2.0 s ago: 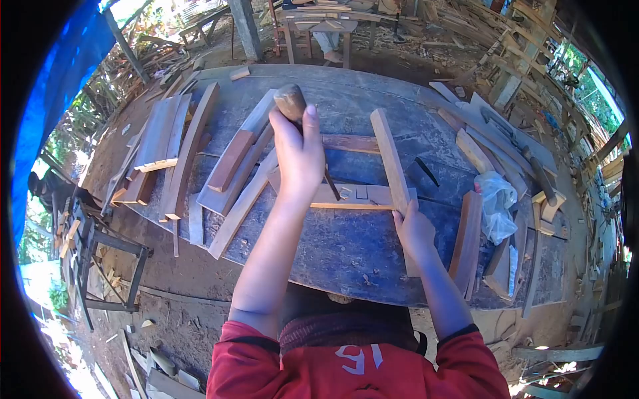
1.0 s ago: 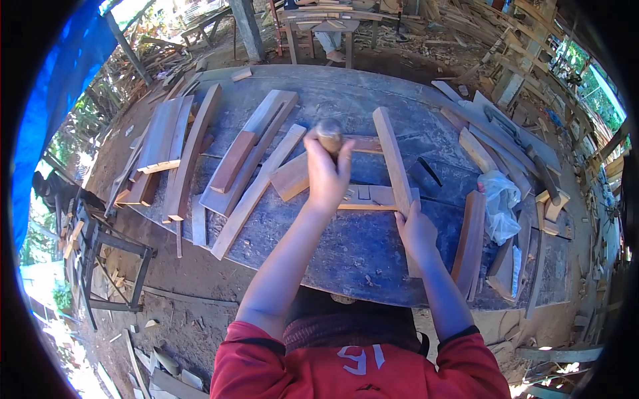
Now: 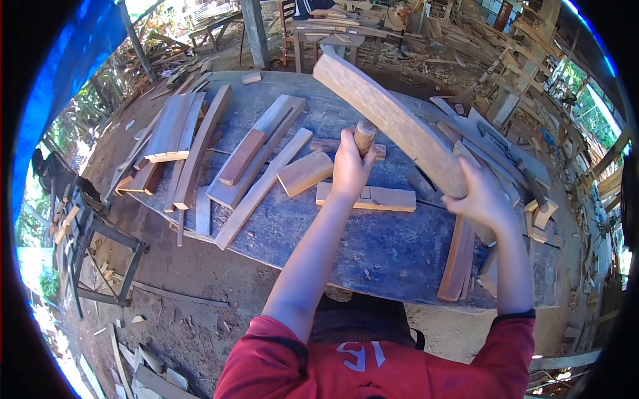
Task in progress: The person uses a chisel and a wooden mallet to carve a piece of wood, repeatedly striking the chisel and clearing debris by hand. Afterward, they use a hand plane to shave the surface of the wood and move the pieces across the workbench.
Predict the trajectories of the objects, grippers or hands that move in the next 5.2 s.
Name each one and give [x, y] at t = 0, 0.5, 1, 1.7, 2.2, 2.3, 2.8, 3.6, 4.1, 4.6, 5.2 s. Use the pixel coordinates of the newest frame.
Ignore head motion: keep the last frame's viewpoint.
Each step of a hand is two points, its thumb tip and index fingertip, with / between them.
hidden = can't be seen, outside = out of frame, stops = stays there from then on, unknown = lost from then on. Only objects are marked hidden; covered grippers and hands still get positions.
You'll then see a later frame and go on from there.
wooden-handled chisel: [363, 143] [366, 143] [360, 141] [363, 143] [365, 143] [366, 143] [356, 140] [361, 142] [318, 137] [302, 163] [309, 145]
long wooden mallet stick: [417, 142] [444, 120] [488, 122] [424, 122] [500, 116] [421, 125] [418, 139] [397, 185] [392, 183] stops
left hand: [374, 145]/[357, 136] [376, 147]/[359, 137] [372, 143]/[355, 135] [374, 149]/[357, 136] [375, 149]/[359, 134] [377, 148]/[360, 135] [368, 146]/[352, 132] [370, 147]/[353, 133] [332, 133]/[319, 127] [291, 135]/[290, 146] [320, 131]/[314, 132]
right hand: [450, 198]/[459, 156] [459, 202]/[471, 168] [461, 175]/[483, 153] [445, 205]/[455, 170] [461, 171]/[477, 151] [433, 198]/[454, 167] [435, 200]/[457, 169] [397, 219]/[414, 210] stops

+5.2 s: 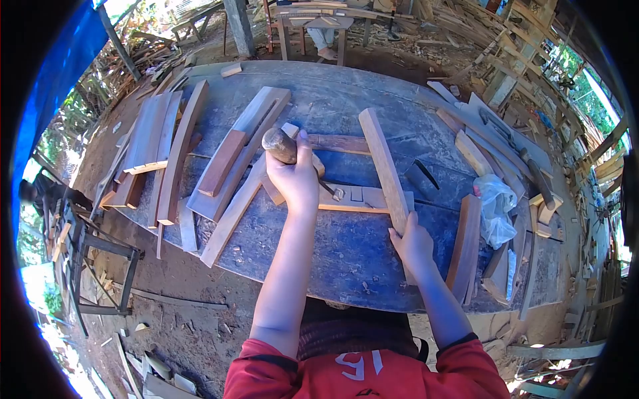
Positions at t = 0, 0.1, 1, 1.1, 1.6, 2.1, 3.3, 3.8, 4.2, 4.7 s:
wooden-handled chisel: [290, 154] [290, 155] [303, 148] [300, 146] [314, 145] [311, 144] [334, 151] [343, 142] [335, 141] [344, 146]
long wooden mallet stick: [390, 184] [390, 184] [390, 183] [390, 184] [390, 183] [391, 183] [392, 187] [490, 125] [427, 131] [445, 137]
left hand: [302, 136]/[295, 137] [303, 136]/[295, 138] [322, 134]/[302, 132] [320, 133]/[299, 131] [333, 138]/[307, 131] [332, 134]/[308, 132] [352, 146]/[327, 142] [357, 142]/[333, 136] [351, 141]/[329, 135] [359, 147]/[336, 140]
right hand: [394, 231]/[411, 214] [394, 231]/[412, 214] [393, 230]/[411, 215] [393, 230]/[411, 216] [393, 230]/[412, 215] [393, 230]/[412, 215] [391, 235]/[412, 217] [465, 217]/[489, 178] [462, 219]/[483, 175] [480, 225]/[494, 177]

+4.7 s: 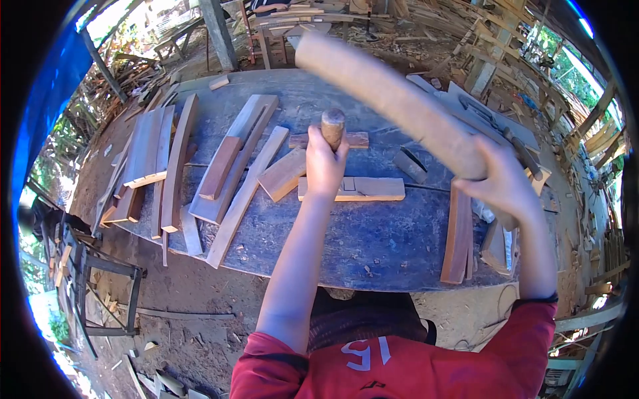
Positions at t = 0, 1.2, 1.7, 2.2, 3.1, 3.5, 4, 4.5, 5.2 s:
wooden-handled chisel: [332, 135] [337, 132] [327, 131] [304, 139] [293, 150] [298, 150] [299, 150] [292, 163] [330, 154]
long wooden mallet stick: [419, 115] [437, 93] [431, 115] [378, 176] [382, 171] stops
left hand: [346, 134]/[325, 130] [349, 135]/[330, 130] [341, 129]/[321, 126] [320, 128]/[302, 126] [302, 138]/[287, 132] [312, 139]/[289, 132] [317, 139]/[295, 138] [307, 152]/[285, 152] [347, 149]/[322, 144]
right hand: [463, 187]/[470, 144] [453, 163]/[466, 116] [432, 172]/[449, 142] [392, 211]/[406, 193] [390, 210]/[405, 194] [389, 211]/[405, 195] [390, 210]/[405, 195] [390, 210]/[405, 195] [390, 216]/[405, 196]

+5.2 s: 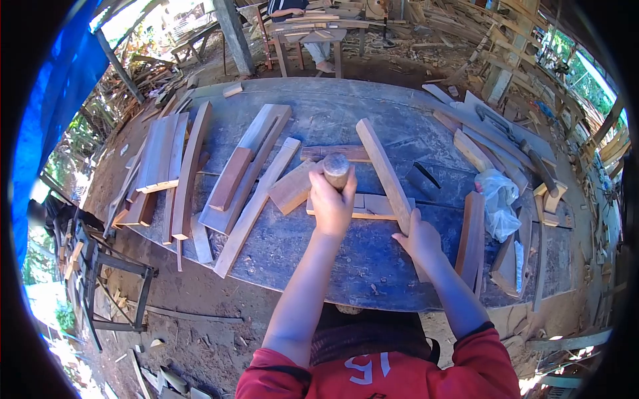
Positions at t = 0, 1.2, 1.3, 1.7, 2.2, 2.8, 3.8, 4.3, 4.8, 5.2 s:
wooden-handled chisel: [336, 175] [343, 161] [349, 158] [352, 159] [350, 164] [350, 161] [322, 175] [301, 186] [297, 203] [291, 215]
long wooden mallet stick: [393, 190] [481, 114] [536, 116] [505, 120] [402, 169] [457, 145] [383, 196] stops
left hand: [354, 169]/[328, 164] [354, 163]/[330, 151] [357, 163]/[333, 151] [359, 164]/[337, 152] [360, 164]/[338, 151] [359, 164]/[336, 152] [338, 167]/[313, 161] [312, 173]/[296, 171] [300, 187]/[292, 190] [285, 202]/[278, 207]
right hand: [399, 235]/[416, 215] [460, 230]/[480, 190] [469, 216]/[492, 184] [462, 226]/[489, 186] [454, 247]/[468, 206] [454, 232]/[477, 195] [393, 228]/[409, 218] stops

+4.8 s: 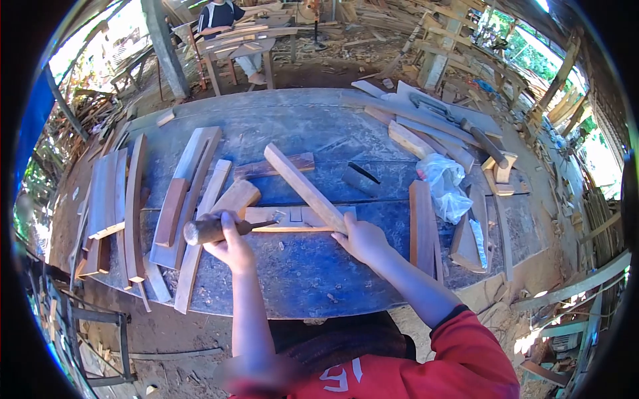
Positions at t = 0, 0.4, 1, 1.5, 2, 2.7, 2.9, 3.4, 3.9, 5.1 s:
wooden-handled chisel: [228, 229] [225, 242] [217, 227] [217, 209] [227, 202] [235, 182] [250, 183] [253, 184] [258, 182] [253, 183]
long wooden mallet stick: [318, 202] [319, 202] [318, 203] [320, 204] [319, 203] [319, 203] [319, 204] [330, 201] [372, 137] [339, 180]
left hand: [227, 213]/[221, 218] [217, 231]/[212, 236] [193, 220]/[192, 219] [221, 199]/[209, 193] [237, 193]/[223, 186] [248, 177]/[232, 165] [264, 180]/[248, 168] [269, 180]/[248, 174] [272, 178]/[253, 171] [268, 183]/[248, 176]
right hand: [337, 234]/[349, 223] [337, 235]/[349, 221] [335, 235]/[349, 221] [336, 234]/[349, 223] [335, 235]/[351, 220] [336, 234]/[349, 224] [336, 234]/[349, 224] [358, 245]/[365, 217] [424, 230]/[437, 190] [411, 236]/[415, 194]

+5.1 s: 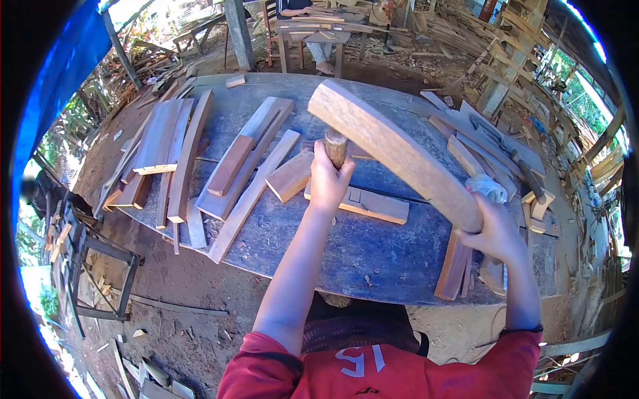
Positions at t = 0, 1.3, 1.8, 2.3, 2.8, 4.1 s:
wooden-handled chisel: [336, 152] [331, 153] [330, 155] [329, 158] [318, 167] [287, 202]
long wooden mallet stick: [414, 168] [433, 121] [399, 160] [382, 186] [373, 184] [374, 184]
left hand: [350, 155]/[333, 144] [347, 156]/[330, 147] [344, 157]/[328, 147] [343, 158]/[328, 147] [334, 164]/[326, 159] [248, 200]/[265, 203]
right hand: [462, 229]/[473, 195] [434, 208]/[456, 171] [435, 222]/[454, 188] [391, 207]/[406, 205] [385, 218]/[400, 208] [388, 219]/[399, 207]

